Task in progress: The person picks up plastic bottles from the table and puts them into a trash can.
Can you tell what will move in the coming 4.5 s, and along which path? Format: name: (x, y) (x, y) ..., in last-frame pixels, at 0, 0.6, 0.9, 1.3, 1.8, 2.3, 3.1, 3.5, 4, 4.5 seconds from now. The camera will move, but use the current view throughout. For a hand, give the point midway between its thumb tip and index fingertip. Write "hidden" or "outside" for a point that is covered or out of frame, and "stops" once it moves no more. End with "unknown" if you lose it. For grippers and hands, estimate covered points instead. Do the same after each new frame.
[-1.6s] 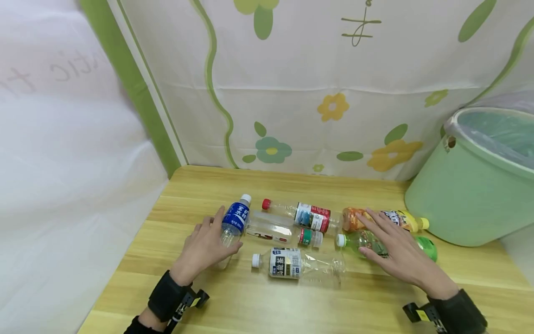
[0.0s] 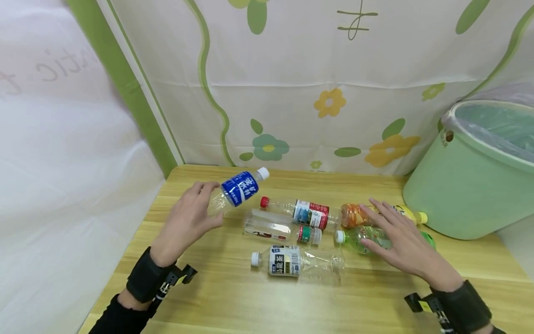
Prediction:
clear bottle with blue label: (233, 194) (274, 199) (294, 206) (318, 214) (330, 226) (337, 236) (344, 237) (348, 235) (360, 234) (365, 236)
left hand: (219, 202) (261, 204) (281, 211) (305, 218) (319, 228) (329, 237) (317, 238) (290, 220) unknown
right hand: (363, 226) (363, 223) (362, 223) (353, 224) (341, 231) (339, 237) (350, 238) (356, 236) (366, 237) (374, 238)

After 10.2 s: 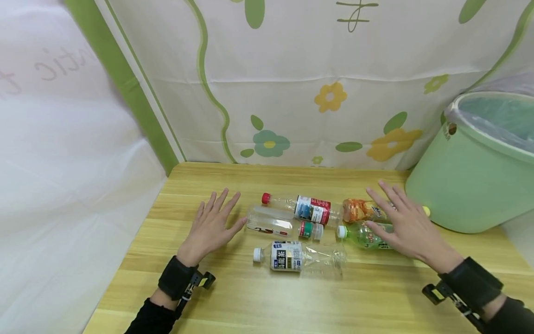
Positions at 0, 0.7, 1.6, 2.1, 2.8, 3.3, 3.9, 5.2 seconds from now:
clear bottle with white and black label: (300, 258) (300, 258) (300, 258) (300, 257) (301, 259) (304, 248) (312, 232) (347, 236)

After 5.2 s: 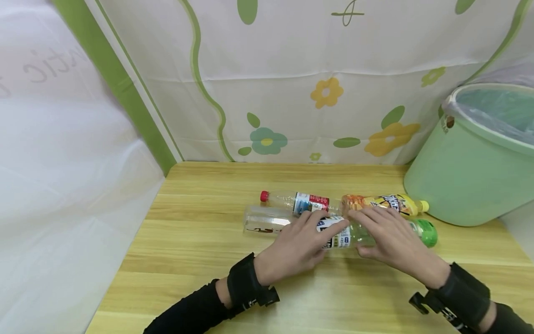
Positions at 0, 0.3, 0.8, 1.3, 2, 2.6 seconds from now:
clear bottle with white and black label: (345, 233) (346, 234) (348, 233) (357, 225) (370, 221) (384, 215)
left hand: (338, 237) (338, 238) (338, 238) (306, 229) (250, 212) (245, 215)
right hand: (355, 232) (354, 233) (356, 232) (367, 227) (378, 224) (393, 218)

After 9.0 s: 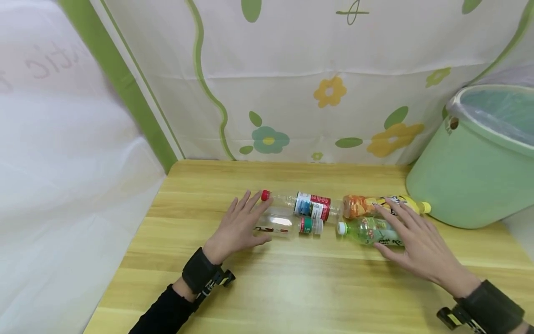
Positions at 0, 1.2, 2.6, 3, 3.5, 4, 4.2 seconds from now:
clear bottle with green and red neck band: (284, 222) (285, 228) (322, 222) (340, 226) (360, 234) (370, 240) (370, 239)
left hand: (271, 221) (272, 229) (305, 223) (325, 225) (348, 233) (361, 241) (363, 241)
right hand: (379, 229) (377, 233) (378, 227) (373, 230) (367, 236) (364, 241) (366, 243)

